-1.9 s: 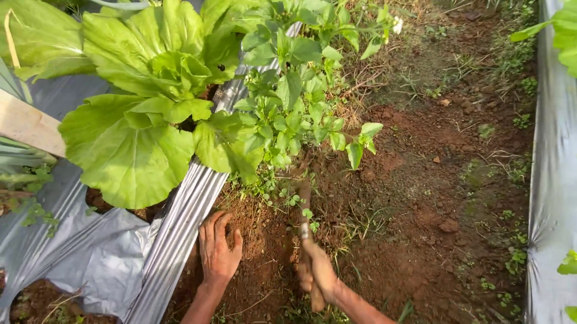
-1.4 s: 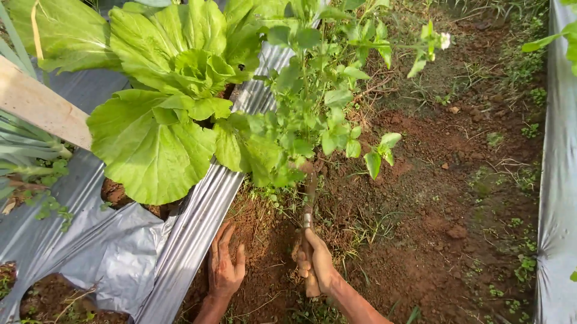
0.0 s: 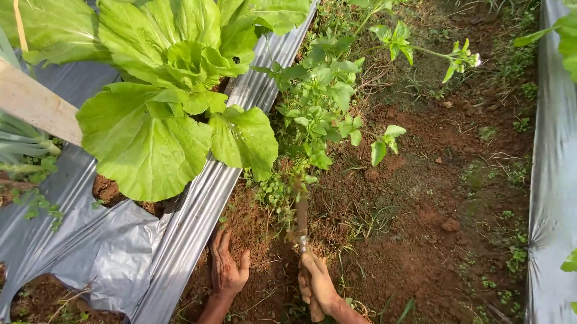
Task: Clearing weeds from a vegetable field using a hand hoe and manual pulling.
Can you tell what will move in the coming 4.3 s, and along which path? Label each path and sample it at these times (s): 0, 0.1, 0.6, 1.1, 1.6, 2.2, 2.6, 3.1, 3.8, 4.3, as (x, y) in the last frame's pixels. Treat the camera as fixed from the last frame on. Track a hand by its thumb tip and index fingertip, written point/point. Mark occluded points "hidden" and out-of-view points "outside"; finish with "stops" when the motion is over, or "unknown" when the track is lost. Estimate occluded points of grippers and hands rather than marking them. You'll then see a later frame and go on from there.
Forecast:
curved hand hoe with wooden handle: (303, 239) (323, 213) (317, 192) (308, 188) (319, 226) (325, 195) (318, 243) (379, 218) (335, 170) (342, 215)
bunch of leafy green weeds: (325, 103) (326, 99) (350, 116) (344, 135) (359, 181) (348, 133) (345, 164) (368, 157) (369, 151) (369, 151)
right hand: (304, 257)/(299, 261) (321, 226)/(317, 237) (317, 201)/(311, 213) (310, 196)/(304, 219) (320, 236)/(315, 250) (326, 205)/(319, 217) (321, 254)/(316, 246) (370, 233)/(366, 241) (332, 181)/(326, 191) (341, 229)/(337, 241)

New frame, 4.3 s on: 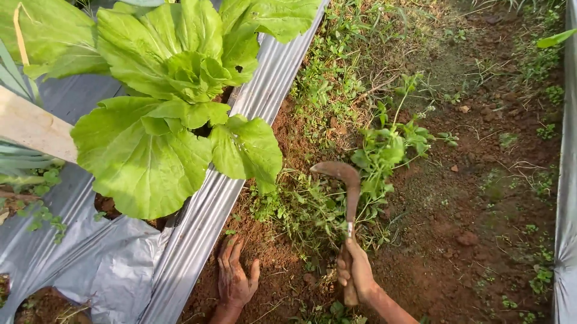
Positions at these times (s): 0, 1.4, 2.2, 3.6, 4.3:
curved hand hoe with wooden handle: (350, 226) (330, 253) (326, 222) (343, 197) (338, 237)
right hand: (349, 240)/(345, 253) (340, 266)/(332, 271) (326, 238)/(320, 251) (343, 210)/(337, 225) (342, 252)/(336, 261)

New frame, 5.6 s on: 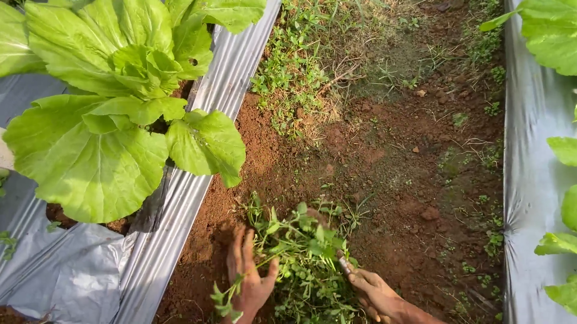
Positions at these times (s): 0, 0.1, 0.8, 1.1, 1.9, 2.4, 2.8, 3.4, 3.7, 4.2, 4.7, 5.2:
curved hand hoe with wooden handle: (344, 264) (354, 231) (348, 200) (372, 255) (398, 251) (372, 248) (360, 286) (389, 254) (378, 272) (424, 266) (414, 244) (363, 261)
bunch of leafy green weeds: (302, 257) (320, 250) (322, 263) (327, 265) (341, 289) (321, 290) (323, 296) (332, 281) (327, 281) (315, 219) (317, 229) (315, 244)
left hand: (277, 258)/(250, 230) (323, 278)/(289, 232) (290, 320)/(304, 290) (300, 292)/(308, 251) (297, 301)/(310, 272) (274, 313)/(280, 309) (275, 315)/(275, 316) outside/(295, 265) (298, 289)/(313, 239) (297, 233)/(286, 230) (303, 253)/(295, 266) (298, 268)/(289, 280)
right hand: (351, 274)/(346, 272) (359, 250)/(352, 252) (347, 215)/(345, 229) (378, 269)/(378, 279) (391, 269)/(392, 278) (370, 267)/(369, 273) (366, 304)/(362, 298) (382, 274)/(383, 276) (378, 295)/(374, 293) (406, 288)/(406, 286) (387, 256)/(394, 258) (359, 288)/(360, 282)

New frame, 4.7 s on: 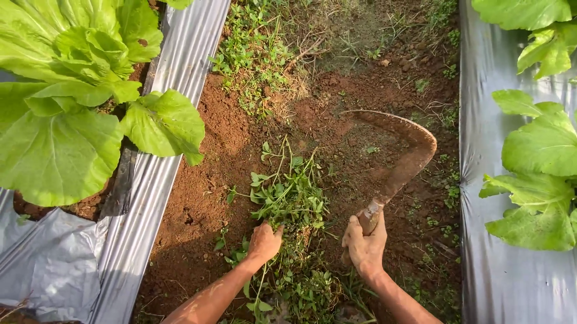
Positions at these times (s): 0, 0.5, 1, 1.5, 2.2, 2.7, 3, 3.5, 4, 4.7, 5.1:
curved hand hoe with wooden handle: (376, 204) (337, 228) (320, 223) (363, 217) (326, 229) (365, 228) (359, 216) (349, 224) (346, 240) (358, 227) (357, 174)
bunch of leafy green weeds: (290, 202) (290, 217) (292, 215) (300, 197) (296, 219) (307, 204) (304, 205) (303, 217) (306, 225) (312, 230) (312, 230)
left hand: (283, 228)/(276, 241) (278, 242)/(270, 255) (282, 232)/(274, 243) (287, 217)/(284, 193) (272, 233)/(265, 237) (291, 212)/(265, 192) (283, 246)/(259, 229) (285, 248)/(262, 227) (269, 268)/(286, 255) (291, 271)/(286, 253) (292, 282)/(303, 251)
right hand: (353, 218)/(359, 219) (334, 253)/(335, 248) (319, 246)/(319, 246) (348, 236)/(355, 239) (330, 252)/(333, 250) (357, 251)/(355, 248) (345, 233)/(348, 230) (341, 248)/(347, 249) (350, 268)/(348, 259) (350, 253)/(353, 247) (348, 196)/(353, 193)

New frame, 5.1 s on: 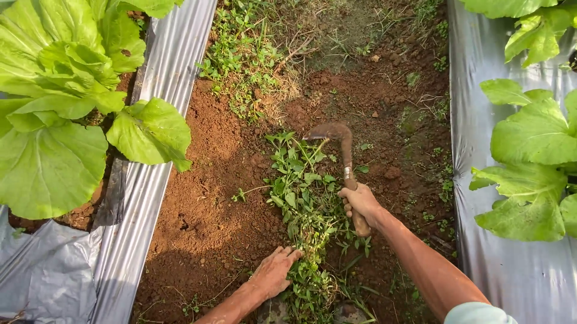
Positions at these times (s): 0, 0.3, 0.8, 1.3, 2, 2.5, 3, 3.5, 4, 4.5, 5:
curved hand hoe with wooden handle: (348, 172) (334, 253) (367, 221) (359, 213) (347, 161) (321, 94) (328, 90) (292, 98) (286, 80) (286, 109) (276, 114)
bunch of leafy green weeds: (308, 229) (299, 239) (299, 235) (299, 247) (279, 235) (284, 194) stops
left hand: (289, 283)/(299, 252) (275, 255)/(271, 231) (291, 213)/(286, 170) (292, 250)/(302, 218) (276, 226)/(250, 206) (273, 221)/(254, 202) (278, 219)/(255, 201) (282, 215)/(258, 187) (280, 214)/(260, 194) (280, 220)/(262, 200) (284, 216)/(260, 189)
right hand: (341, 194)/(345, 191) (338, 280)/(338, 275) (354, 241)/(359, 243) (351, 233)/(353, 235) (343, 177)/(338, 191) (317, 104)/(312, 115) (326, 104)/(321, 116) (297, 107)/(294, 121) (292, 94)/(290, 108) (293, 123)/(295, 134) (282, 127)/(283, 140)

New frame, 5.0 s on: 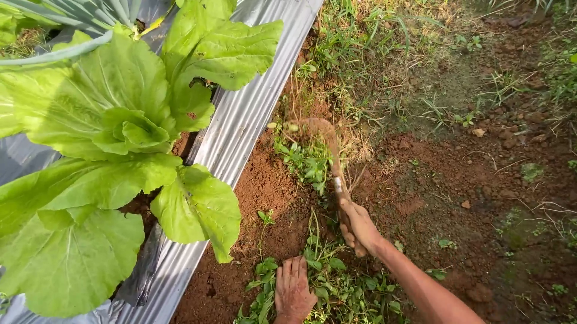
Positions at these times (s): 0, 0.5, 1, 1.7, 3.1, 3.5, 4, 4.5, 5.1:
curved hand hoe with wooden handle: (338, 184) (355, 146) (363, 155) (351, 234) (368, 224) (405, 206) (384, 213) (417, 258) (413, 305)
bunch of leafy green weeds: (332, 286) (332, 286) (332, 286) (332, 286) (330, 284) (332, 301) (322, 288) outside outside
left hand: (321, 291)/(302, 258) (317, 292)/(300, 258) (317, 295)/(301, 259) (320, 291)/(303, 257) (328, 298)/(310, 264) outside/(312, 295) (301, 242)/(287, 192) (298, 291)/(324, 255) (308, 300)/(293, 286)
right hand: (343, 201)/(340, 217) (354, 159)/(353, 179) (361, 169)/(353, 182) (365, 252)/(356, 238) (374, 245)/(371, 264) (400, 222)/(390, 237) (383, 231)/(373, 245) (413, 275)/(408, 297) outside

